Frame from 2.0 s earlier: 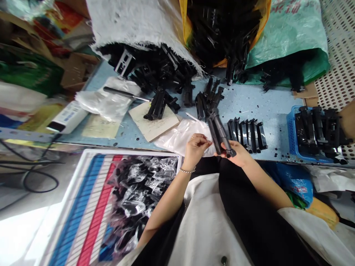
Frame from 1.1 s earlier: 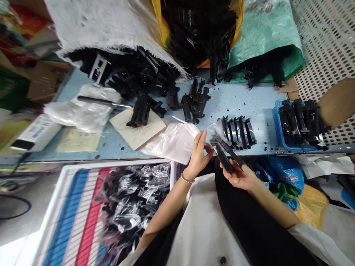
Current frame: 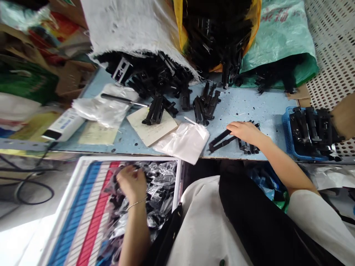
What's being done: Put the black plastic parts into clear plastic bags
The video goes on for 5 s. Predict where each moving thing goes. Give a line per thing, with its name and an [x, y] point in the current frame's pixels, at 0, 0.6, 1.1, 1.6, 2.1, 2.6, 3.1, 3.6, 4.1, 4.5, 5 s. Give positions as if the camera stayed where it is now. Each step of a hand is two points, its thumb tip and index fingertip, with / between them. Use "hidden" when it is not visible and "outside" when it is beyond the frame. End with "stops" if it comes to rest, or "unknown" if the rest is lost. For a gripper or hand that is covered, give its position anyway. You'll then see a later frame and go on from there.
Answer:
pair of black plastic parts: [223, 140] [204, 121] [197, 124] [199, 150] [159, 160] [123, 181] hidden hidden hidden hidden hidden
clear plastic bag: hidden [191, 146] [190, 145] [191, 138] [166, 154] [130, 179] hidden hidden hidden hidden hidden
pair of black plastic parts: [245, 146] [245, 146] [245, 146] [245, 146] [245, 146] [236, 142] [216, 126] [205, 129] [198, 157] [198, 153] [135, 184]
clear plastic bag: hidden hidden hidden hidden hidden hidden [192, 143] [193, 145] [190, 139] [190, 143] [131, 172]
left hand: [144, 168]/[142, 167] [191, 144]/[189, 144] [182, 146]/[184, 146] [184, 150]/[189, 133] [168, 181]/[170, 169] [147, 170]/[146, 168] [192, 141]/[191, 145] [184, 143]/[192, 142] [181, 145]/[188, 131] [182, 154]/[188, 138] [149, 183]/[150, 178]
right hand: [230, 132]/[224, 131] [206, 134]/[207, 138] [198, 134]/[202, 136] [204, 155]/[206, 161] [207, 153]/[203, 149] [239, 132]/[231, 133] [217, 135]/[215, 137] [212, 139]/[211, 141] [209, 161]/[210, 164] [203, 156]/[207, 161] [226, 147]/[222, 142]

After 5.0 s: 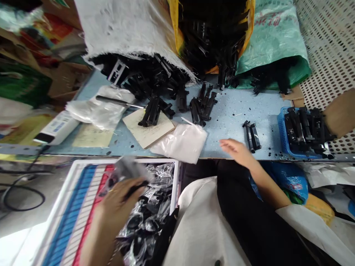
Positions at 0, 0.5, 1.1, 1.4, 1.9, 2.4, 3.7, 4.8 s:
clear plastic bag: [128, 174] [117, 218] stops
pair of black plastic parts: [252, 137] [242, 134] [204, 127] [200, 130] [194, 138] [188, 145] hidden hidden
stack of clear plastic bags: [183, 143] [183, 143] [183, 143] [183, 143] [183, 143] [183, 143] [167, 140] [176, 139]
left hand: [145, 184]/[147, 180] [167, 155]/[167, 155] [190, 142]/[189, 145] [179, 145]/[187, 142] [195, 161]/[203, 148] [189, 164]/[199, 151] [127, 234]/[120, 238] [172, 147]/[173, 148]
right hand: [223, 147]/[219, 143] [242, 143]/[242, 143] [205, 134]/[205, 137] [203, 139]/[205, 141] unknown

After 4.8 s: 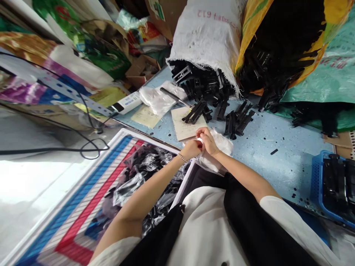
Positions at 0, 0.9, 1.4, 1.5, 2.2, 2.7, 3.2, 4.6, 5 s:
black plastic part: [244, 121] [255, 128] [249, 161] [252, 167] [253, 158] [260, 167] [276, 173] stops
black plastic part: hidden [244, 113] [244, 113] [244, 113] [244, 113] [245, 112] [241, 138] hidden hidden
black plastic part: hidden [230, 124] [230, 124] [230, 124] [230, 124] [230, 124] [230, 124] hidden [240, 149]
left hand: [200, 149]/[200, 151] [197, 142]/[195, 132] [254, 155]/[251, 153] [259, 163]/[255, 156] [254, 153]/[250, 145] [258, 159]/[260, 152] [245, 130]/[244, 132] unknown
right hand: [201, 134]/[198, 134] [254, 131]/[252, 130] [259, 157]/[258, 154] [258, 156]/[258, 159] [246, 169]/[246, 176] [241, 118]/[245, 121] [245, 148]/[247, 148] [250, 158]/[247, 168] [247, 147]/[246, 152]

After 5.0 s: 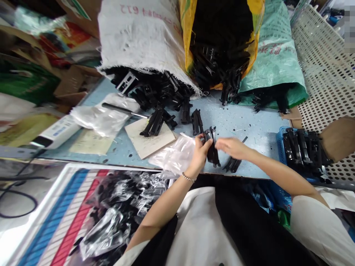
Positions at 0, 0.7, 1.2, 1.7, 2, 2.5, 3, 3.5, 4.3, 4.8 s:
black plastic part: [211, 146] [219, 153] [226, 159] stops
black plastic part: [197, 122] [197, 137] [213, 146] [212, 154] [210, 152] [205, 145] [213, 148] [225, 152] stops
black plastic part: hidden hidden hidden hidden hidden hidden [225, 95] [219, 107] [204, 137] [207, 146]
left hand: [214, 140]/[209, 137] [203, 136]/[202, 134] [215, 145]/[212, 139] [213, 141]/[212, 136] [210, 140]/[208, 134] [204, 133]/[204, 131] [211, 141]/[210, 137] [203, 125]/[210, 129] [211, 133]/[212, 133] [218, 151]/[209, 141]
right hand: [211, 144]/[215, 149] [203, 153]/[203, 138] [218, 136]/[219, 144] [214, 142]/[219, 145] [213, 139]/[217, 143] [208, 164]/[214, 162] [224, 108]/[224, 111] unknown

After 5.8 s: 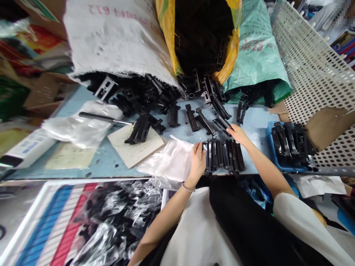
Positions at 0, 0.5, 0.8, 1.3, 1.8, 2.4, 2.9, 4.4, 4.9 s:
black plastic part: [224, 126] [212, 155] [209, 159] [201, 161] [193, 170] [192, 207] [208, 166] [177, 155] [183, 153]
left hand: [207, 149]/[204, 143] [215, 145]/[216, 148] [214, 146]/[216, 149] [206, 151]/[212, 154] [199, 160]/[202, 154] [199, 175]/[206, 185] [193, 182]/[194, 181] [173, 163]/[170, 163] [176, 168]/[185, 162]
right hand: [225, 129]/[226, 131] [220, 144]/[219, 138] [217, 143]/[216, 142] [214, 166]/[214, 168] [207, 173]/[203, 162] [215, 182]/[202, 177] [216, 182]/[216, 170] [189, 159]/[187, 160] [194, 159]/[191, 159]

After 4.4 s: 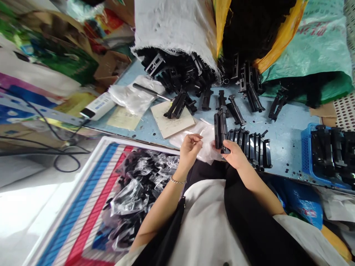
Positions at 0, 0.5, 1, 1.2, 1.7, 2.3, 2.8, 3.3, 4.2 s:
black plastic part: [231, 142] [231, 142] [231, 142] [231, 142] [231, 142] [227, 142] [233, 133] [229, 130] [225, 135]
black plastic part: [221, 131] [227, 129] [239, 179] [239, 171] [160, 190] hidden hidden hidden hidden
clear plastic bag: [206, 146] [210, 148] [228, 153] [229, 153] [172, 188] [170, 167] hidden hidden hidden
clear plastic bag: hidden hidden hidden hidden hidden hidden [208, 145] [210, 150] [210, 152]
left hand: [204, 142]/[201, 142] [205, 147]/[213, 144] [222, 154]/[230, 142] [217, 160]/[231, 148] [168, 188]/[171, 180] [176, 166]/[176, 165] [210, 144]/[207, 146] [208, 149]/[207, 145] [212, 148]/[205, 151]
right hand: [222, 141]/[217, 142] [228, 142]/[222, 143] [257, 184]/[245, 203] [246, 172]/[238, 188] [222, 165]/[215, 161] [237, 135]/[230, 131] [232, 142]/[229, 143] [229, 136]/[227, 140] [226, 142]/[223, 146]

